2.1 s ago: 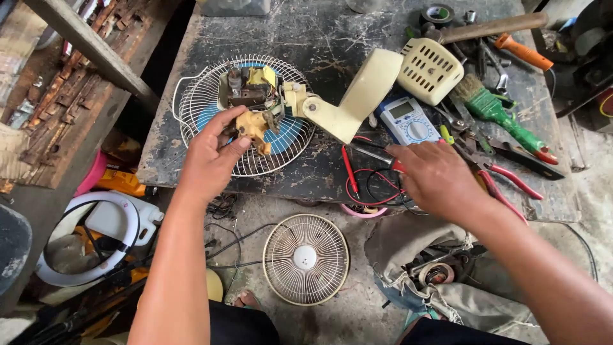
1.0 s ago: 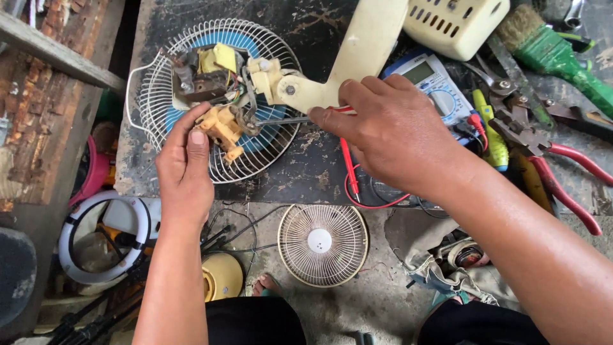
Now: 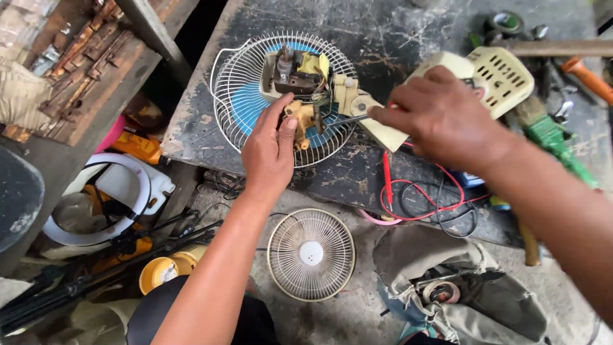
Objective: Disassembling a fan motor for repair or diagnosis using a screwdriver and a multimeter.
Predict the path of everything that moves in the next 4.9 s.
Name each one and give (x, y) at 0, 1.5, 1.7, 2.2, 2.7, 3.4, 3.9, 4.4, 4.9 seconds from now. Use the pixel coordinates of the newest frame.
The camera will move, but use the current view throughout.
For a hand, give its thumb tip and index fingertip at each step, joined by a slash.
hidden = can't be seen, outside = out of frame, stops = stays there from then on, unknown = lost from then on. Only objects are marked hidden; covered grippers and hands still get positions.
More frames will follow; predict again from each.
right hand: (412, 119)/(376, 110) (391, 99)/(397, 95) (391, 115)/(399, 94) (385, 110)/(398, 101) (399, 122)/(404, 105) (393, 117)/(400, 97) (400, 118)/(402, 105) (384, 119)/(396, 101) (375, 106)/(395, 104)

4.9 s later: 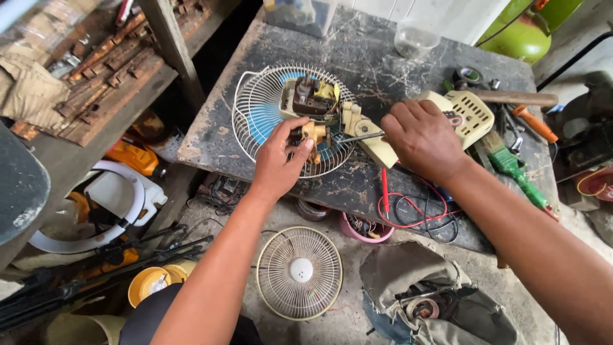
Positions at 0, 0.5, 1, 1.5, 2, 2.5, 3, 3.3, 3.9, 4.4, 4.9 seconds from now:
red and white handled screwdriver: (387, 133) (384, 136) (386, 135) (381, 135) (384, 132) (385, 141) (380, 144) (390, 140) (408, 146) (409, 167) (438, 206)
left hand: (311, 139)/(308, 118) (309, 141)/(308, 118) (310, 143)/(306, 117) (308, 144)/(302, 118) (315, 129)/(297, 113) (309, 130)/(293, 105) (310, 129)/(294, 110) (308, 133)/(294, 116) (306, 132)/(292, 119) (310, 130)/(293, 112) (312, 137)/(293, 114)
right hand: (380, 129)/(395, 129) (382, 134)/(396, 131) (392, 139)/(401, 130) (393, 134)/(394, 130) (390, 129)/(400, 119) (395, 135)/(402, 132) (386, 143)/(395, 143) (394, 141)/(392, 142) (395, 155)/(385, 151) (410, 183)/(405, 175) (440, 220)/(435, 209)

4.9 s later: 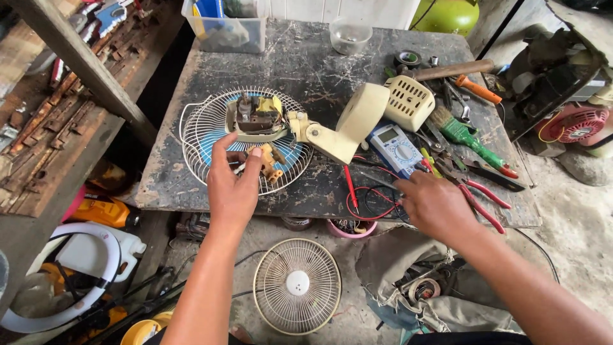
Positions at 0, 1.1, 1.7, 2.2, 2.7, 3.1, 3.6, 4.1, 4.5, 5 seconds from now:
tan plastic fan gearbox: (264, 160) (258, 155) (255, 148) (258, 150) (257, 152) (272, 158) (319, 176) (321, 176) (320, 176) (316, 175)
cream fan with blue blades: (272, 128) (263, 119) stops
left hand: (256, 154)/(235, 135) (247, 153)/(217, 137) (245, 147)/(214, 130) (250, 150)/(219, 130) (251, 150)/(218, 131) (260, 156)/(234, 131) (304, 172)/(295, 146) (316, 182)/(300, 143) (318, 189)/(307, 144) (320, 190)/(299, 145)
right hand: (409, 202)/(402, 193) (344, 126)/(339, 105) (331, 168)/(329, 160) (355, 146)/(347, 142) (388, 159)/(386, 149) (406, 193)/(405, 189) (402, 171)/(415, 146) (406, 175)/(420, 152) (409, 205)/(417, 185) (399, 195)/(411, 185)

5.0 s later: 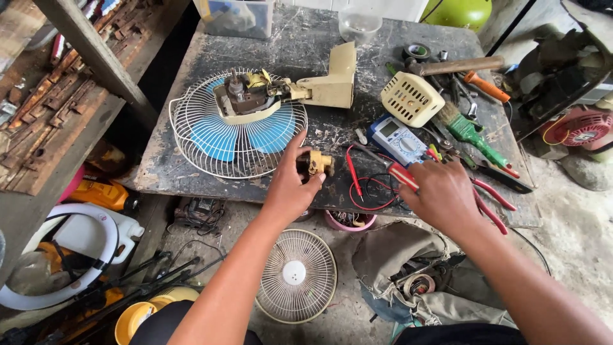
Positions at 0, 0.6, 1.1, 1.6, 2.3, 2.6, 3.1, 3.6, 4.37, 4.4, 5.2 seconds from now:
red and white handled screwdriver: (399, 172) (406, 171) (432, 189) (446, 193) (463, 209) (458, 207) (447, 190) (426, 187) (404, 200) (405, 200) (438, 190)
red multimeter probe: (353, 175) (353, 175) (353, 175) (353, 175) (353, 175) (353, 175) (353, 175) (353, 175) (353, 175) (353, 175) (382, 159)
left hand: (322, 179)/(303, 132) (317, 181)/(304, 137) (322, 175)/(311, 137) (325, 179)/(316, 145) (317, 187)/(320, 149) (315, 178)/(322, 145) (327, 172)/(313, 155) (330, 175)/(302, 188) (326, 198)/(312, 171) (324, 197)/(311, 170) (323, 195)/(317, 149)
right hand: (401, 188)/(413, 179) (410, 186)/(421, 178) (440, 199)/(450, 197) (452, 203)/(458, 205) (457, 222)/(458, 211) (448, 220)/(449, 208) (450, 204)/(453, 189) (436, 205)/(439, 186) (420, 218)/(417, 199) (420, 218)/(416, 199) (452, 208)/(455, 191)

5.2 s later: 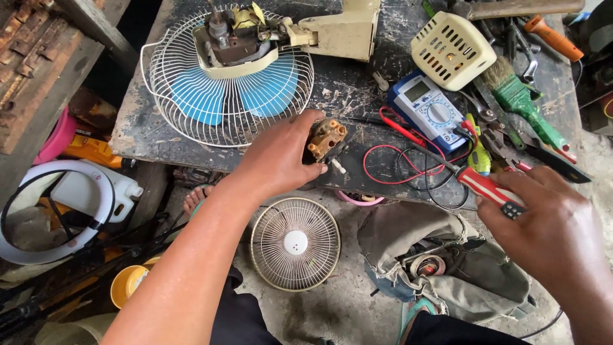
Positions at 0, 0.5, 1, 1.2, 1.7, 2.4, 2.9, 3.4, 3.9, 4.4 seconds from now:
red and white handled screwdriver: (471, 179) (443, 185) (420, 182) (417, 181) (412, 178) (410, 181) (409, 179) (404, 187) (409, 181) (405, 179)
left hand: (324, 173)/(322, 116) (325, 178)/(321, 125) (323, 179)/(315, 126) (323, 180)/(313, 129) (322, 180)/(313, 127) (326, 179)/(312, 128) (330, 175)/(319, 119) stops
right hand: (484, 201)/(492, 179) (460, 207)/(463, 186) (436, 201)/(434, 179) (432, 199)/(434, 177) (428, 196)/(428, 175) (425, 201)/(427, 177) (422, 199)/(427, 176) (422, 195)/(412, 194) (422, 200)/(423, 178) (419, 196)/(419, 183)

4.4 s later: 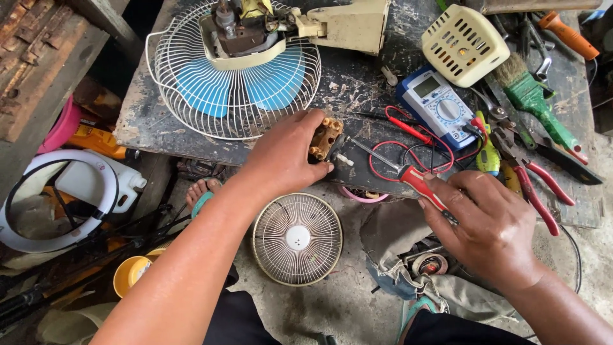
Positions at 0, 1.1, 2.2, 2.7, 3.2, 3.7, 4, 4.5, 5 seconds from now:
red and white handled screwdriver: (411, 176) (414, 176) (422, 166) (416, 173) (413, 180) (437, 172) (442, 174) (444, 172) (429, 180)
left hand: (333, 171)/(325, 115) (333, 171)/(323, 117) (331, 172)/(321, 117) (331, 173)/(323, 117) (330, 174)/(322, 113) (351, 160)/(342, 105) (374, 134)/(367, 139) (313, 101)/(306, 87) (355, 141)/(337, 108)
right hand: (425, 195)/(426, 181) (429, 195)/(428, 177) (428, 189)/(441, 170) (425, 196)/(429, 171) (427, 196)/(430, 178) (444, 191)/(453, 174) (451, 196)/(463, 176) (453, 194)/(464, 171) (440, 200)/(445, 178)

